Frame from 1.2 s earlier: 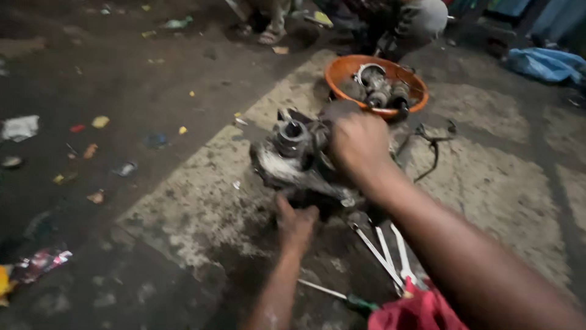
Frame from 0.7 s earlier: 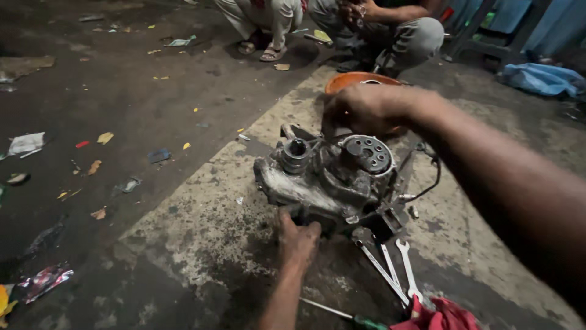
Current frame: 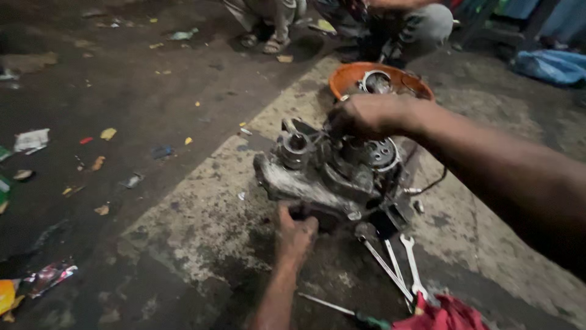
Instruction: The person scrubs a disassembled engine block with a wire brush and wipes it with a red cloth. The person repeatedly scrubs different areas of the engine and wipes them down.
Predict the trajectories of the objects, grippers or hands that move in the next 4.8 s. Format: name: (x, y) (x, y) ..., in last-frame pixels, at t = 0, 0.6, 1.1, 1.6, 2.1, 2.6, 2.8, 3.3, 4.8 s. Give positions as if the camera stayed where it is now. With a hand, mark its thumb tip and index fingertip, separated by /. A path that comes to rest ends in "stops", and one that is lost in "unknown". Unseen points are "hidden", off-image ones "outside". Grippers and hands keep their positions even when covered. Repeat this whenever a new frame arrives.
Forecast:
small dark wire brush: (333, 130) (335, 134) (337, 132) (332, 127) (324, 127) (330, 118) (326, 122) (323, 122) (356, 125)
right hand: (347, 133)/(327, 130) (360, 130)/(336, 137) (353, 128)/(331, 135) (339, 131)/(334, 131) (334, 131)/(327, 130) (342, 127)/(335, 126) (337, 125)/(330, 123) (333, 125)/(328, 121) (367, 141)/(352, 137)

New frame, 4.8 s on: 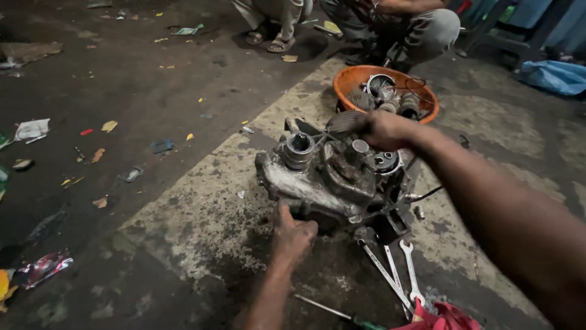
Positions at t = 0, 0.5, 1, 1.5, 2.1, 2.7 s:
small dark wire brush: (355, 126) (375, 186) (383, 182) (382, 178) (377, 185) (375, 180)
left hand: (311, 222)/(292, 196) (310, 222)/(285, 202) (309, 225)/(279, 205) (308, 224)/(293, 212) (307, 225)/(288, 209) (307, 224)/(283, 207)
right hand: (366, 142)/(351, 138) (376, 186)/(376, 176) (378, 184)/(381, 173) (381, 176)/(383, 174) (377, 185)/(374, 179) (365, 181)/(368, 173)

